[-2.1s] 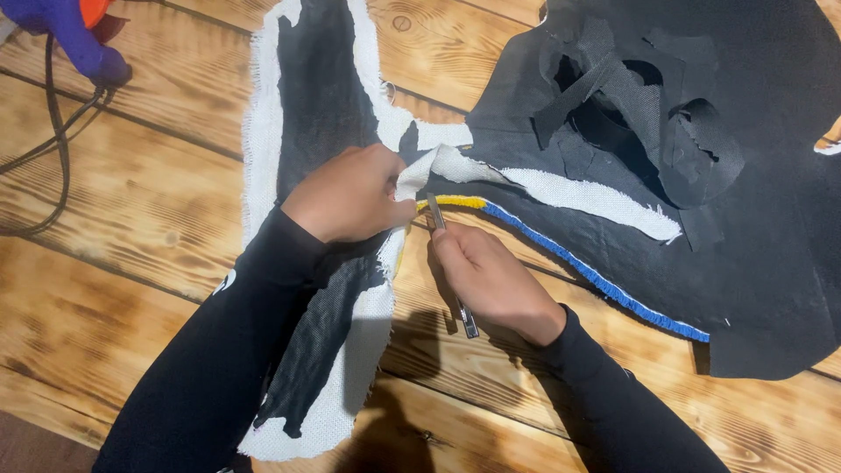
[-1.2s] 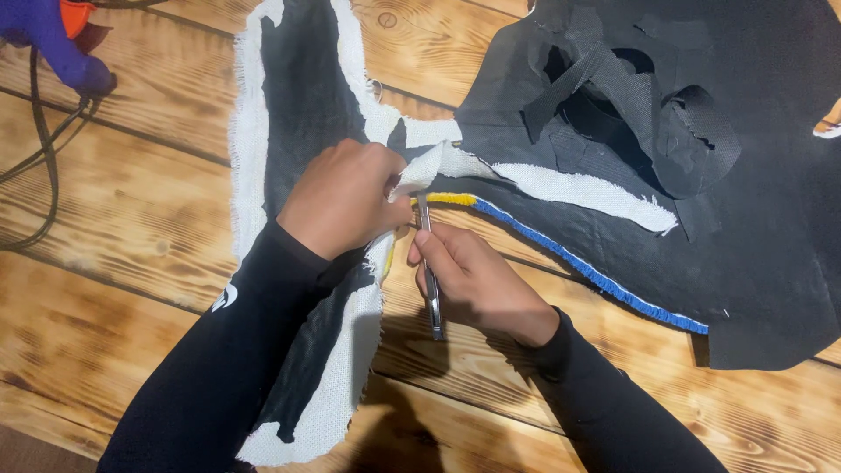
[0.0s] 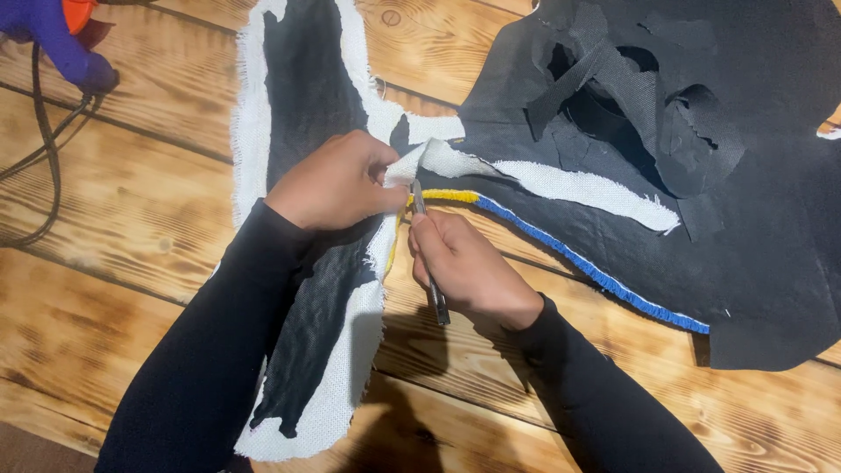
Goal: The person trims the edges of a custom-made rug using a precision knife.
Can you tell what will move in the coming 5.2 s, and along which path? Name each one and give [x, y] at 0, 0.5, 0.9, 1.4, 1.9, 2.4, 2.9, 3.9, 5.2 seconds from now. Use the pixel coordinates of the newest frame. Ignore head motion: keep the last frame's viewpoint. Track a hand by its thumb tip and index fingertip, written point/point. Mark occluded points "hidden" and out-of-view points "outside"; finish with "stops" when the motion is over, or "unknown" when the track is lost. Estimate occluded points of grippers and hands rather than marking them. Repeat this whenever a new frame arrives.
silver precision knife: [428, 254] [431, 259] [428, 260] [433, 265] [443, 251] [426, 222] [419, 219] [412, 215] [411, 217]
left hand: [405, 192]/[387, 185] [407, 195]/[390, 178] [403, 190]/[398, 186] [398, 195]/[394, 185] [393, 199]/[382, 187] [388, 203]/[361, 200] [387, 203]/[362, 207] [380, 206]/[367, 205] [376, 206]/[364, 207]
right hand: [415, 217]/[421, 256] [417, 224]/[423, 262] [411, 224]/[424, 265] [412, 233]/[429, 275] [418, 231]/[434, 265] [417, 231]/[420, 211] [426, 230]/[423, 208] [422, 228]/[417, 206] [424, 229]/[414, 210]

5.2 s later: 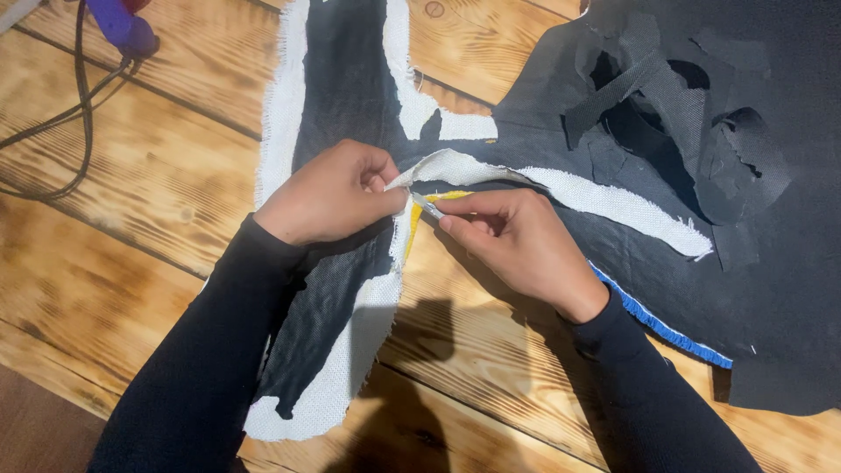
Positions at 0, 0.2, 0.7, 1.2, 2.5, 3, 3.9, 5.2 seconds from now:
silver precision knife: [436, 213] [437, 217] [437, 219] [439, 218] [452, 183] [527, 150] [438, 218] [429, 219]
left hand: [403, 199]/[391, 199] [402, 198]/[391, 200] [406, 197]/[395, 201] [430, 226]/[377, 219] [429, 266]/[381, 237] [402, 259]/[378, 259] [403, 206]/[380, 218] [403, 202]/[389, 212]
right hand: [448, 225]/[440, 207] [449, 230]/[438, 216] [446, 231]/[433, 217] [450, 234]/[431, 213] [444, 202]/[453, 197] [503, 164]/[519, 138] [460, 236]/[437, 209] [445, 227]/[427, 208]

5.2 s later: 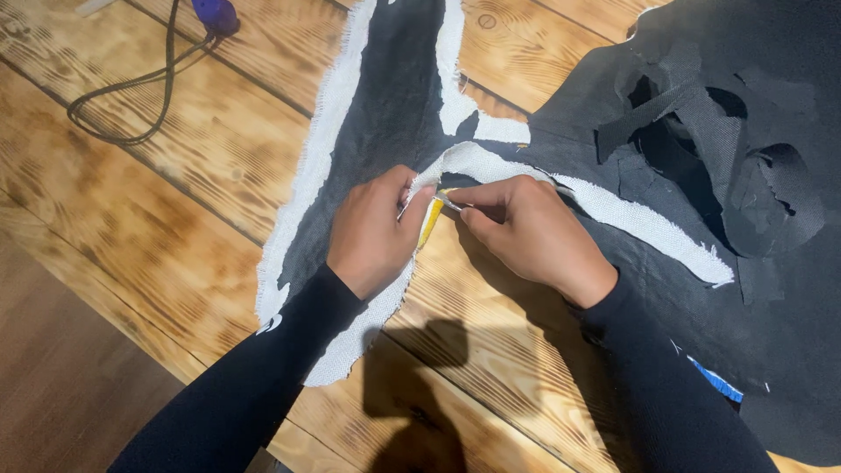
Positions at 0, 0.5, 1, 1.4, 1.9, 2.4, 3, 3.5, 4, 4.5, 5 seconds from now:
silver precision knife: [455, 206] [455, 208] [456, 211] [455, 211] [454, 213] [456, 219] [454, 222] [450, 222] [462, 225] [451, 234] [450, 234]
left hand: [432, 186]/[418, 196] [432, 187]/[419, 196] [429, 194]/[417, 200] [428, 196]/[417, 203] [428, 197]/[418, 200] [429, 196]/[419, 200] [429, 195]/[418, 197] [427, 194]/[416, 191] [440, 209]/[418, 207] [428, 217]/[413, 219] [427, 216]/[412, 220]
right hand: [468, 215]/[454, 197] [469, 216]/[451, 198] [472, 221]/[455, 203] [473, 223]/[458, 204] [469, 220]/[453, 202] [476, 228]/[456, 212] [473, 230]/[454, 215] [467, 232]/[452, 213] [479, 235]/[460, 214] [464, 253]/[450, 225] [464, 253]/[451, 224]

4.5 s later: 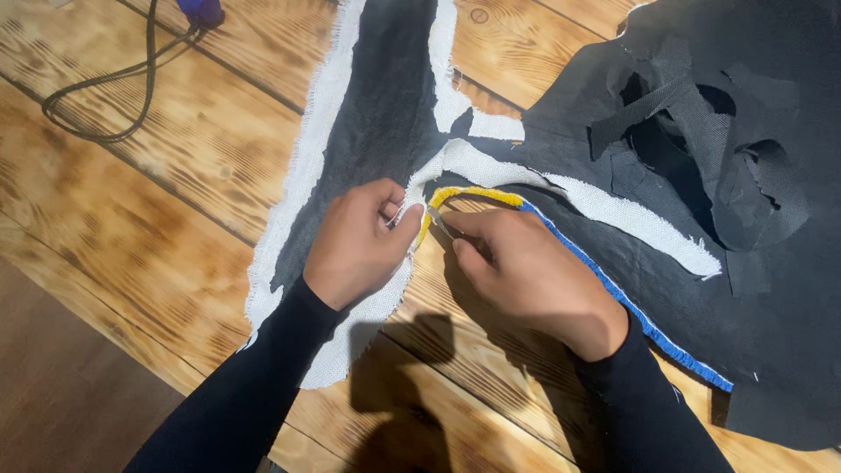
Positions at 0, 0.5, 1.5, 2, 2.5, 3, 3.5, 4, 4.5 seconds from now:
silver precision knife: [444, 227] [444, 228] [446, 233] [446, 237] [441, 241] [441, 246] [447, 251] [440, 253] [436, 253]
left hand: [421, 209]/[405, 211] [419, 209]/[405, 212] [415, 206]/[409, 210] [417, 208]/[407, 213] [416, 208]/[406, 213] [416, 209]/[408, 211] [430, 230]/[406, 222] [413, 235]/[395, 228] [412, 231]/[397, 227]
right hand: [458, 247]/[444, 218] [458, 247]/[444, 217] [453, 250]/[442, 220] [458, 257]/[443, 226] [452, 260]/[438, 229] [456, 262]/[438, 235] [455, 268]/[432, 237] [448, 270]/[429, 241] [447, 271]/[433, 241]

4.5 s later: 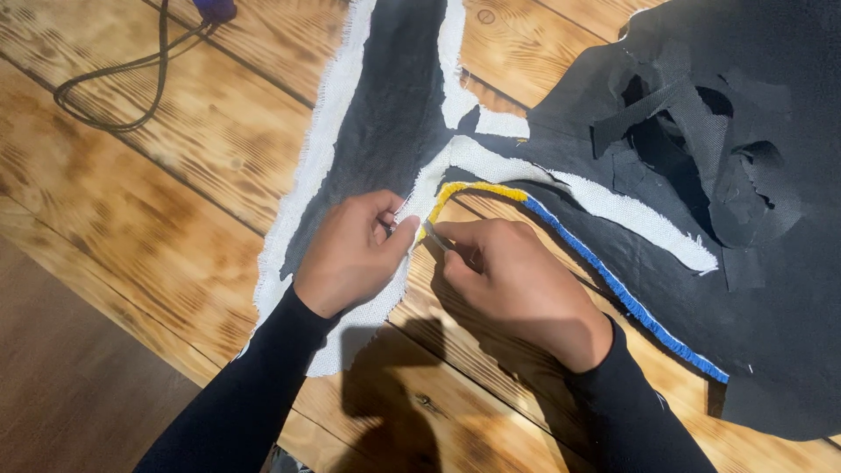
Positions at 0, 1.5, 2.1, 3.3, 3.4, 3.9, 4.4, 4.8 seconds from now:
silver precision knife: [440, 242] [451, 253] [447, 260] [439, 261] [444, 254] [442, 265] [436, 272] [434, 274]
left hand: [416, 220]/[401, 216] [418, 216]/[406, 214] [414, 229]/[390, 239] [409, 223]/[393, 229] [411, 222]/[395, 225] [411, 237]/[386, 247] stops
right hand: [450, 259]/[437, 231] [449, 261]/[434, 234] [441, 274]/[428, 240] [438, 280]/[424, 241] [441, 272]/[434, 233] [434, 278]/[425, 244] [428, 284]/[423, 240] [428, 284]/[423, 245]

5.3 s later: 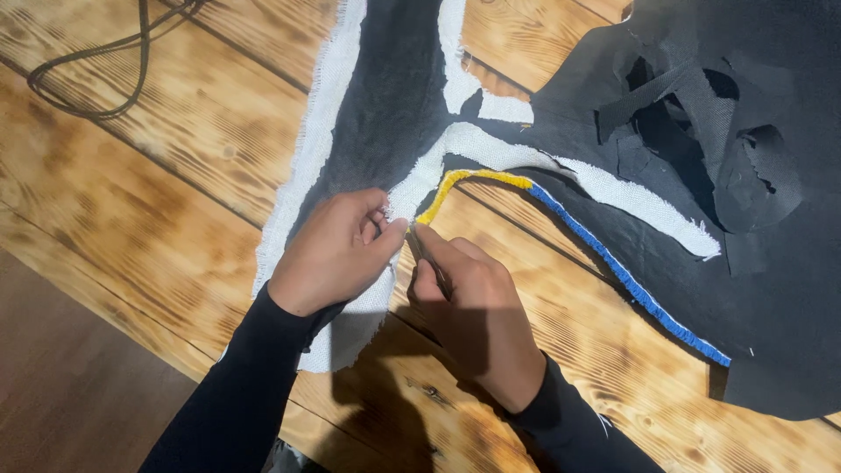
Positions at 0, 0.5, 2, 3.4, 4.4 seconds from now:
left hand: [404, 221]/[377, 234] [402, 222]/[378, 236] [397, 218]/[369, 234] [403, 239]/[371, 234] [395, 228]/[360, 237]

